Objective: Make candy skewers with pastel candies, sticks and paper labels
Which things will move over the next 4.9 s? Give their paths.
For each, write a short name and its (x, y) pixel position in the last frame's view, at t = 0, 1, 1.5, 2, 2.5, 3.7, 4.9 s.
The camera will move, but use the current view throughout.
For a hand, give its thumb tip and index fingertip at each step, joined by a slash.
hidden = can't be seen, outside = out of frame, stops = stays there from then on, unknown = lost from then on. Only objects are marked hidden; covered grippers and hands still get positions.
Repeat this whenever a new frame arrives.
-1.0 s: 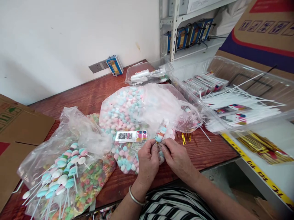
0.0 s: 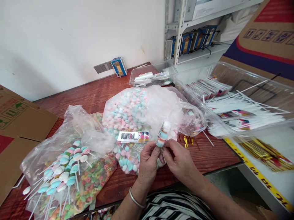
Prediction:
wrapped pastel candy skewer: (163, 135) (142, 157) outside hidden hidden hidden hidden
clear printed candy wrapper: (134, 137) (134, 137) (134, 137) (130, 138) (132, 137) (133, 144) (105, 166)
left hand: (159, 148)/(161, 145) (119, 195)/(134, 175) (76, 208)/(76, 201) (114, 214)/(120, 193) (131, 137)/(133, 133) (125, 141)/(127, 143) (97, 159)/(104, 163)
right hand: (163, 148)/(163, 152) (141, 159)/(144, 164) (127, 156)/(126, 157) (139, 133)/(139, 136) (140, 135)/(139, 134) (149, 140)/(146, 143) (130, 148)/(122, 144)

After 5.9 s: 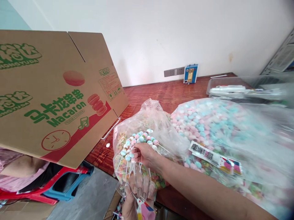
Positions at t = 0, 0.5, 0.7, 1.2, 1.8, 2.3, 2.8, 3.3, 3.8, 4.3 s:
clear printed candy wrapper: (137, 200) (147, 178) (163, 166) (211, 164) (226, 176) (226, 175) (225, 171) (220, 168) stops
pastel candy skewer: (137, 150) (159, 137) (206, 145) (266, 192) (288, 218) (292, 217) outside (285, 208) (284, 206) (280, 209)
left hand: (128, 183)/(134, 194) (138, 171)/(140, 173) (155, 160)/(156, 161) (207, 156)/(203, 158) (227, 170)/(219, 173) (226, 168)/(219, 170) (225, 164)/(215, 160) (220, 161)/(210, 157) (222, 163)/(211, 158) (223, 162)/(213, 158)
right hand: (132, 143)/(130, 144) (173, 158)/(176, 170) (234, 181)/(221, 175) outside outside unknown

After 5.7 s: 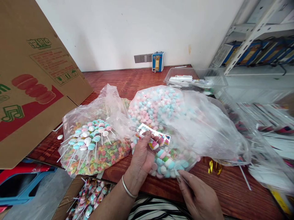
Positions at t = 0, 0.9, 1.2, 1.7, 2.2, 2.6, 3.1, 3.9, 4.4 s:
clear printed candy wrapper: (145, 137) (151, 139) (153, 138) (152, 142) (153, 141) (156, 142) (153, 145) (156, 144) (156, 144)
pastel candy skewer: (162, 155) (162, 152) (163, 149) (161, 152) stops
left hand: (149, 133)/(149, 133) (153, 135)/(158, 138) (150, 133)/(156, 133) (151, 131)/(155, 133) (150, 133)/(158, 136) (153, 134)/(162, 140) (151, 129)/(152, 132) (153, 131)/(157, 136) (150, 130)/(155, 134)
right hand: (180, 181)/(176, 174) (175, 173)/(170, 172) (177, 171)/(171, 169) (175, 171)/(170, 168) (173, 169)/(169, 168) (172, 164)/(170, 171) (173, 169)/(170, 166) (172, 166)/(169, 162) (174, 163)/(172, 174)

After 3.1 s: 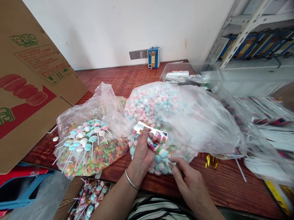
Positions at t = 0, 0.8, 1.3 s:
left hand: (148, 127)/(149, 130) (149, 128)/(154, 133) (147, 128)/(152, 132)
right hand: (170, 165)/(167, 163) (169, 163)/(167, 159) (172, 160)/(170, 171)

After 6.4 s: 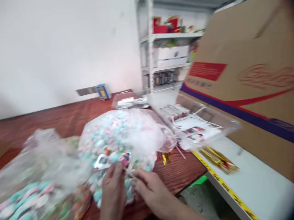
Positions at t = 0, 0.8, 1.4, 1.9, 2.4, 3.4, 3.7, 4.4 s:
clear printed candy wrapper: (117, 158) (121, 155) (121, 155) (124, 155) (126, 162) (128, 156) stops
pastel candy skewer: (116, 158) (121, 155) (123, 157) (125, 157) (127, 164) (128, 158) stops
right hand: (130, 180)/(127, 187) (135, 180)/(135, 188) (135, 167)/(136, 170) (136, 168)/(134, 170) (137, 176)/(139, 190) (163, 155)/(162, 155) (164, 155)/(163, 157) (167, 164)/(167, 168)

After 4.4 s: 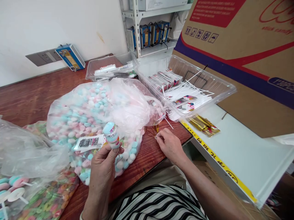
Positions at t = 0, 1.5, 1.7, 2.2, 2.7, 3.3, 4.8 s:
clear printed candy wrapper: (112, 136) (139, 134) (141, 133) (132, 127) (130, 128) (129, 127) hidden
pastel candy skewer: (112, 137) (138, 135) (140, 133) (132, 129) (129, 130) (129, 129) hidden
gold twist tie: (157, 130) (134, 146) (133, 145) (131, 143) (128, 142) (126, 143) hidden
left hand: (117, 147)/(117, 144) (127, 147)/(130, 140) (129, 145)/(132, 142) (130, 141)/(130, 143) (128, 141)/(129, 142) (125, 142)/(130, 143) (69, 215)/(114, 156)
right hand: (158, 136)/(158, 139) (133, 147)/(136, 152) (135, 145)/(136, 148) (133, 145)/(130, 142) (134, 144)/(131, 146) (130, 142)/(128, 146) unknown

